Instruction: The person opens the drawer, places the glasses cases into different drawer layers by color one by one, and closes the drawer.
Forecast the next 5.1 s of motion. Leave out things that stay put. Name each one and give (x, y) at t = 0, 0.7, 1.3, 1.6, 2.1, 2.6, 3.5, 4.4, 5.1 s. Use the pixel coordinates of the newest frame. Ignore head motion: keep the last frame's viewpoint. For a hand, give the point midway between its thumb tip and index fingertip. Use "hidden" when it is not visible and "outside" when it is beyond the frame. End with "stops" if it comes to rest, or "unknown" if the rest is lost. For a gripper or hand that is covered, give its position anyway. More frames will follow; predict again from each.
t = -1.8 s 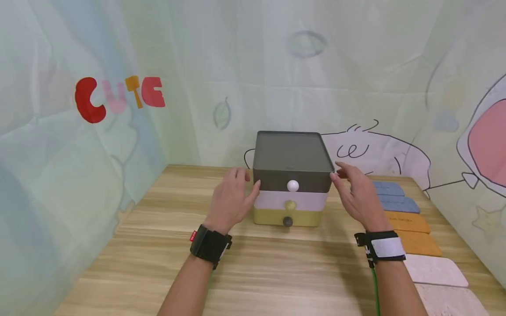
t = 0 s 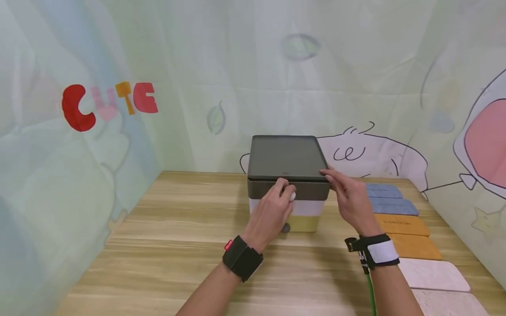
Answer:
dark gray drawer with white knob: (289, 189) (289, 193) (290, 196) (290, 198) (291, 199) (292, 202) (293, 205) (294, 208) (295, 209)
left hand: (283, 195) (283, 204) (284, 210) (285, 215) (284, 218) (287, 222) (287, 228) (289, 232) (289, 236)

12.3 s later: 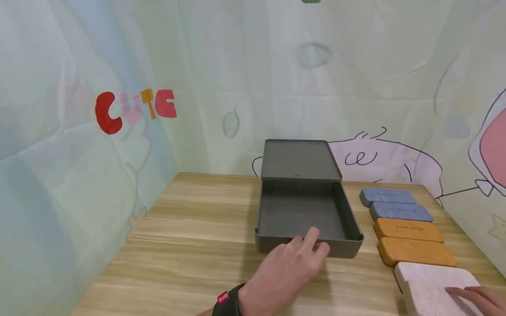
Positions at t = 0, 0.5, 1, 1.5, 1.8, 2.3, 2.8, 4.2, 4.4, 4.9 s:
speckled pink glasses case: hidden (444, 286) (437, 260) (410, 236) (396, 225) (367, 206) (342, 198) (303, 200) stops

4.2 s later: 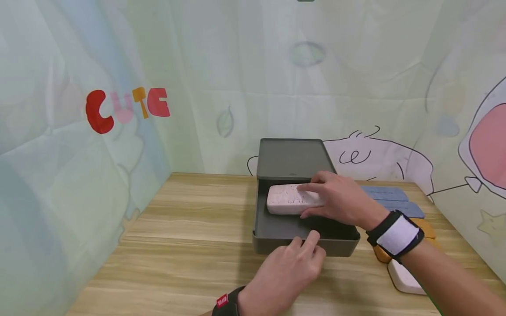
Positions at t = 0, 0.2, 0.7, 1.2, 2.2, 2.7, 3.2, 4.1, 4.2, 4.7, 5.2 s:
pale pinkish-white glasses case: (408, 279) (408, 279) (408, 279) (408, 279) (408, 279) (408, 279) (408, 279) (408, 279) (408, 279) (426, 273) (428, 275)
right hand: (290, 204) (290, 204) (291, 205) (295, 204) (294, 195) (299, 194) (340, 201) (392, 248) (396, 254) (407, 274) (412, 277)

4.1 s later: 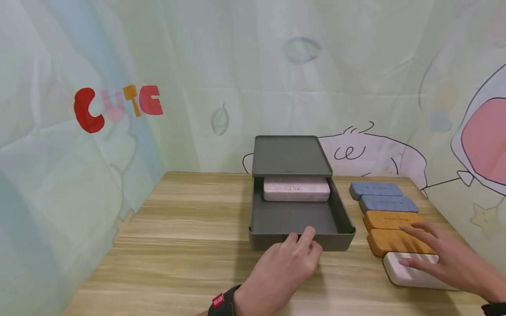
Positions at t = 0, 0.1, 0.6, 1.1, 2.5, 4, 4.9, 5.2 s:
pale pinkish-white glasses case: (421, 270) (421, 270) (422, 270) (424, 271) (429, 265) (414, 237) hidden (380, 208)
right hand: (388, 243) (391, 249) (401, 268) (407, 271) (406, 261) (394, 228) (379, 212) (366, 207)

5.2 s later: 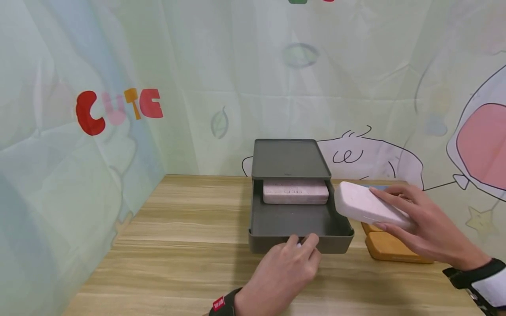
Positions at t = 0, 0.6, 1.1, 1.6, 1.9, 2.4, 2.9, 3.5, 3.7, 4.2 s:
pale pinkish-white glasses case: (376, 206) (339, 197) (313, 196) (301, 200) (300, 203) (300, 207) (300, 209) stops
right hand: (364, 210) (331, 200) (302, 200) (291, 206) (289, 208) (287, 210) (286, 212) (288, 214) (288, 213) (310, 179)

